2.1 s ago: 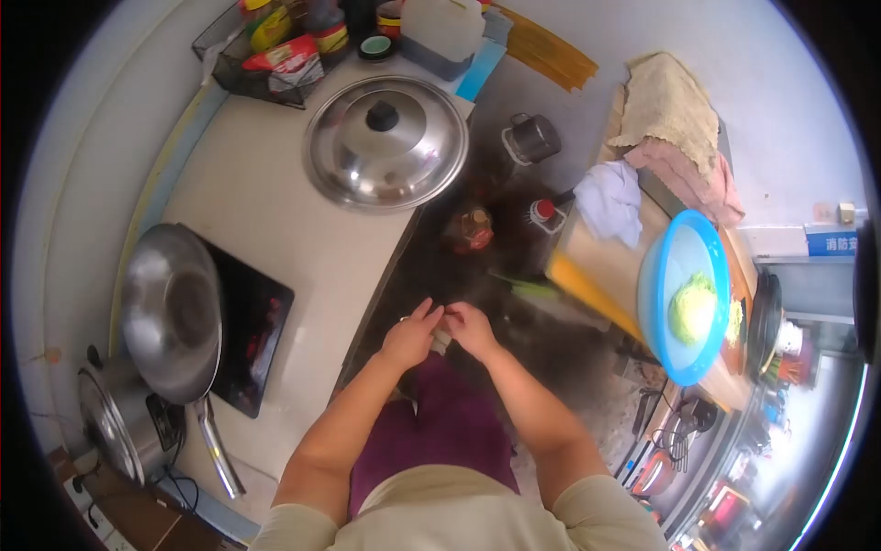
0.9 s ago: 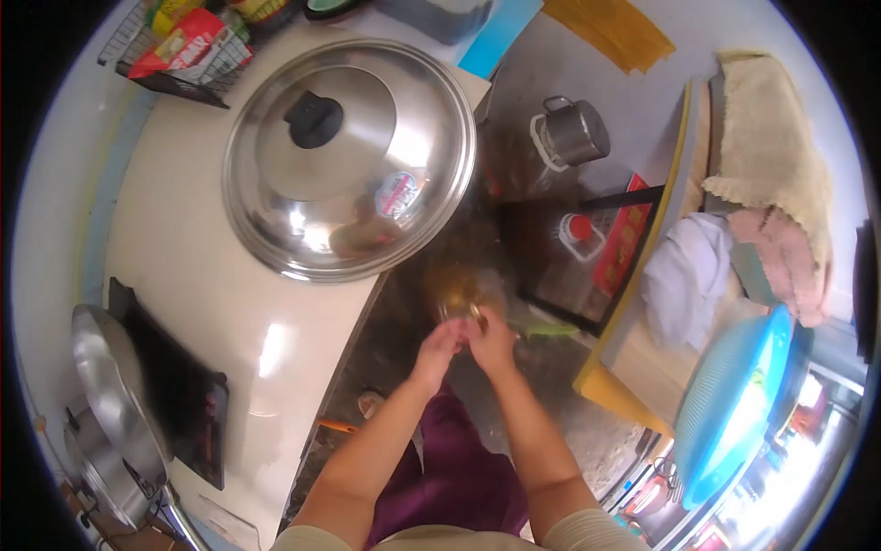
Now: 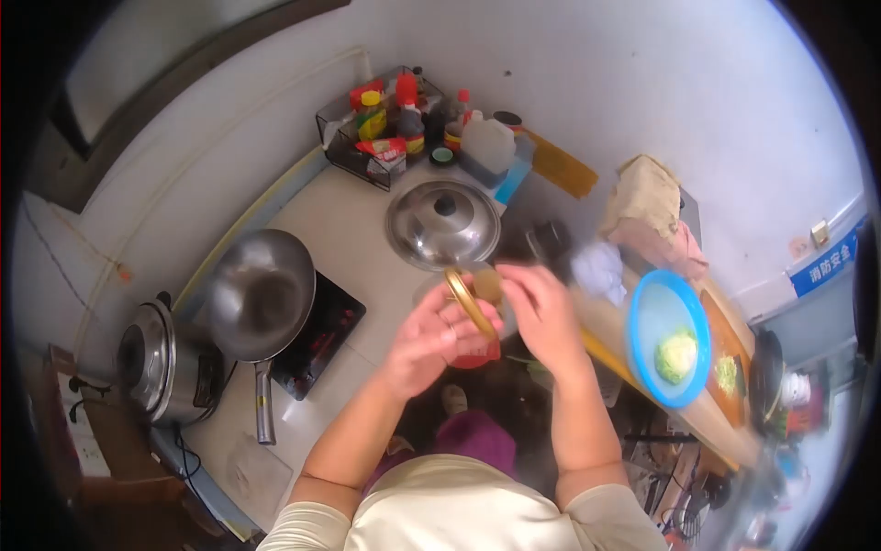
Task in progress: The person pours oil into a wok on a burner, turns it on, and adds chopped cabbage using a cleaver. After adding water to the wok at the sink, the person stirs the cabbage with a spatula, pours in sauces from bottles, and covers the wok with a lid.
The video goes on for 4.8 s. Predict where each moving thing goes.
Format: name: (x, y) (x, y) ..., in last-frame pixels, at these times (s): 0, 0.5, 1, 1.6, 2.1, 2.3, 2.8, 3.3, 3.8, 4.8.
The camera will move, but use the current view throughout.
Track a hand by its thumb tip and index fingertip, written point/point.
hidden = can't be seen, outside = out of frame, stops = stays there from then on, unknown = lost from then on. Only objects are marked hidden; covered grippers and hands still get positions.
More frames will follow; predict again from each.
large cooking oil bottle with red label: (468, 320) (467, 314) (455, 301) (454, 293) (473, 292) (471, 291) (469, 285) (465, 284) (462, 286) (467, 268)
small gold bottle cap: (486, 285) (451, 269) (433, 263) (464, 228) (541, 277) (557, 288) (581, 305) stops
left hand: (452, 330)/(471, 276) (421, 283)/(423, 261) (381, 278)/(385, 262) (380, 275)/(375, 257) (379, 280)/(391, 264) (376, 277)/(385, 261) (372, 278)/(379, 264) (370, 277)/(381, 264) (371, 275)/(385, 263) (399, 294)/(388, 267)
right hand: (505, 286)/(505, 269) (442, 281)/(454, 257) (446, 275)/(428, 249) (463, 249)/(454, 219) (567, 308)/(582, 308) (570, 310)/(583, 308) (565, 332)/(569, 324) (575, 350)/(575, 342) (581, 328)/(588, 321) (470, 367)/(470, 345)

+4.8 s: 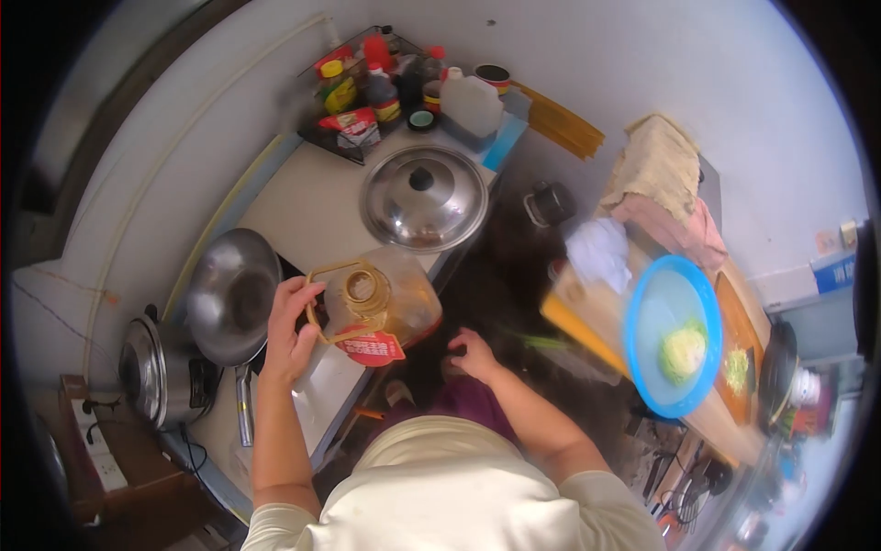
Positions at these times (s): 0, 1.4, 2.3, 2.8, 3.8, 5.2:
large cooking oil bottle with red label: (384, 307) (351, 296) (341, 293) (339, 294) (337, 311) (464, 317)
left hand: (324, 327)/(319, 290) (246, 314)/(244, 322) (235, 317)/(239, 326) (232, 314)/(235, 322) (231, 310)/(225, 314) (488, 354)/(486, 326)
right hand: (449, 360)/(451, 334) (426, 306)/(430, 301) (398, 298)/(414, 283) (396, 300)/(412, 285) (402, 335)/(399, 337) (500, 354)/(496, 323)

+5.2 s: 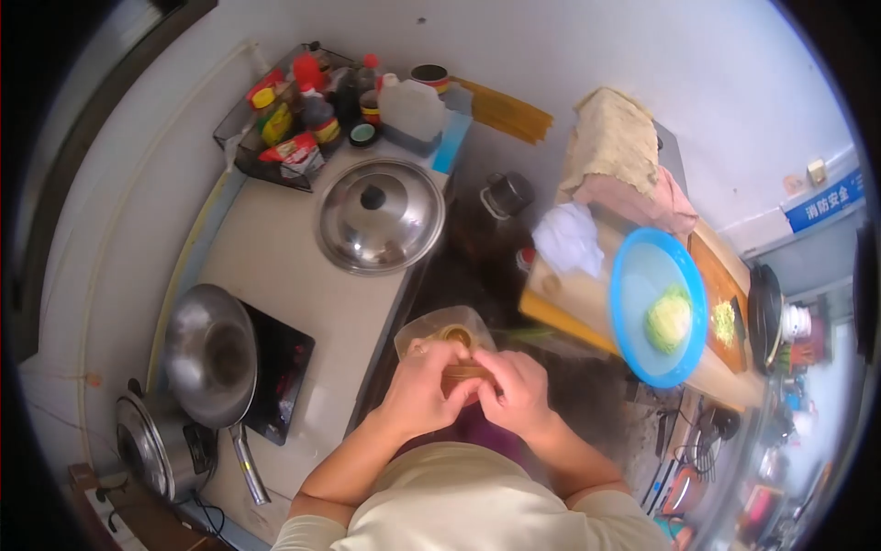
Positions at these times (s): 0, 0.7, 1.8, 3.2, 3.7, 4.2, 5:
large cooking oil bottle with red label: (443, 340) (464, 321) (464, 288) stops
steel wok with long handle: (211, 355) (211, 355) (211, 355) (205, 363) (204, 365) (195, 369) (191, 373)
left hand: (476, 380)/(469, 354) (446, 346)/(443, 333) (423, 343)/(422, 326) (250, 466)/(236, 449) (260, 467)/(245, 451) (264, 456)/(255, 445) (262, 471)/(235, 467)
right hand: (488, 375)/(478, 348) (463, 326)/(469, 325) (432, 320)/(433, 316) (306, 422)/(305, 415) (322, 392)/(307, 364) (326, 380)/(299, 349) (327, 375)/(295, 346)

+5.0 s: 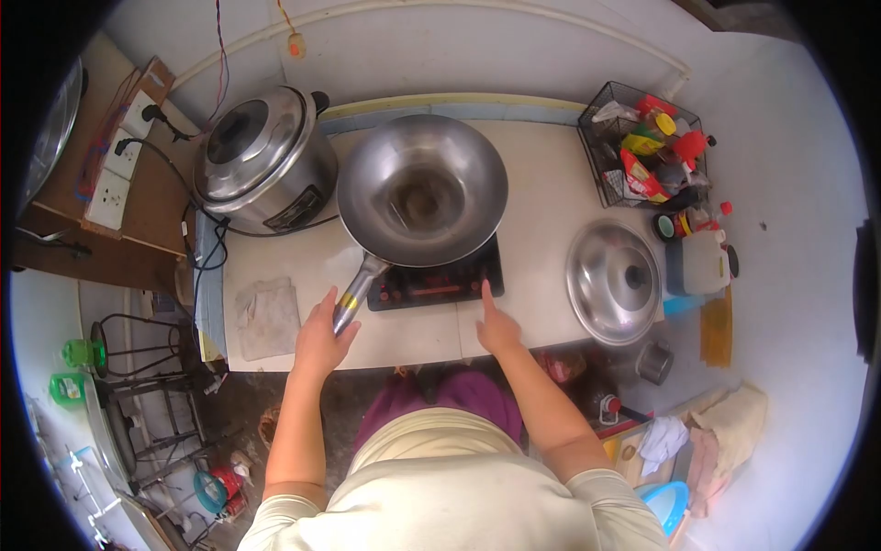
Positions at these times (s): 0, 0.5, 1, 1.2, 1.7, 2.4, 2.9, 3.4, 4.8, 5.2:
right hand: (478, 325)/(489, 280) (476, 325)/(490, 280) (478, 327)/(480, 282) (477, 328)/(477, 283) (473, 328)/(477, 284) (479, 329)/(477, 282) (479, 326)/(478, 282) (479, 325)/(478, 281) (474, 337)/(475, 293) (475, 340)/(475, 295)

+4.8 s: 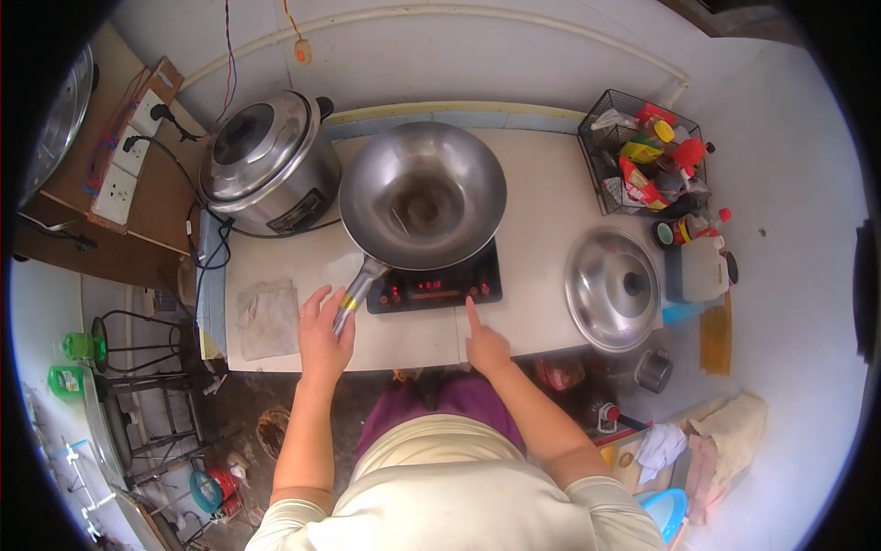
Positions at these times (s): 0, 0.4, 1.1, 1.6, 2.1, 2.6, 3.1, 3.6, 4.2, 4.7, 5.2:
right hand: (472, 341)/(473, 297) (472, 345)/(473, 299) (471, 346)/(476, 302) (473, 346)/(477, 302) (475, 345)/(477, 300) (467, 343)/(476, 304) (470, 352)/(481, 350) (572, 444)/(553, 392) (516, 470)/(549, 454) (402, 529)/(344, 515) (196, 464)/(196, 446)

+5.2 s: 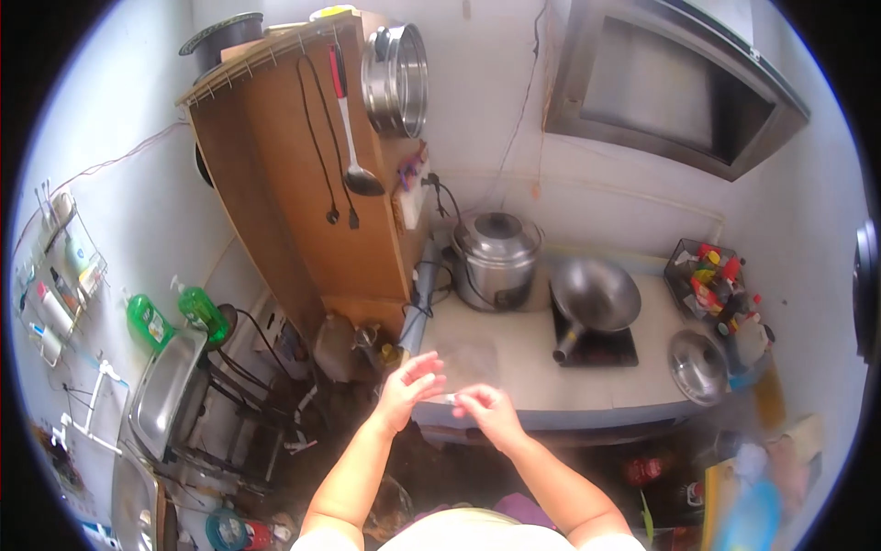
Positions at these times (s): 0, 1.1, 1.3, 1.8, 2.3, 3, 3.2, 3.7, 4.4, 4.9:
metal spatula with red and black handle: (348, 131) (343, 123) (335, 124) (337, 330) (507, 433) (691, 469) (695, 452) (665, 370) (672, 354) (669, 349)
left hand: (433, 376)/(434, 355) (340, 192)/(336, 192) (330, 198)/(325, 194) (374, 334)/(382, 328) (489, 428)/(505, 419) (621, 456)/(640, 430) (581, 383)/(580, 355) (577, 349)/(573, 353) (589, 354)/(586, 351) (595, 333)/(593, 336)
right hand: (461, 399)/(457, 390) (357, 174)/(360, 173) (354, 178)/(356, 175) (403, 345)/(398, 338) (539, 450)/(502, 462) (658, 528)/(654, 517) (663, 517)/(659, 506) (643, 444)/(637, 434) (647, 424)/(644, 414) (643, 419)/(641, 409)

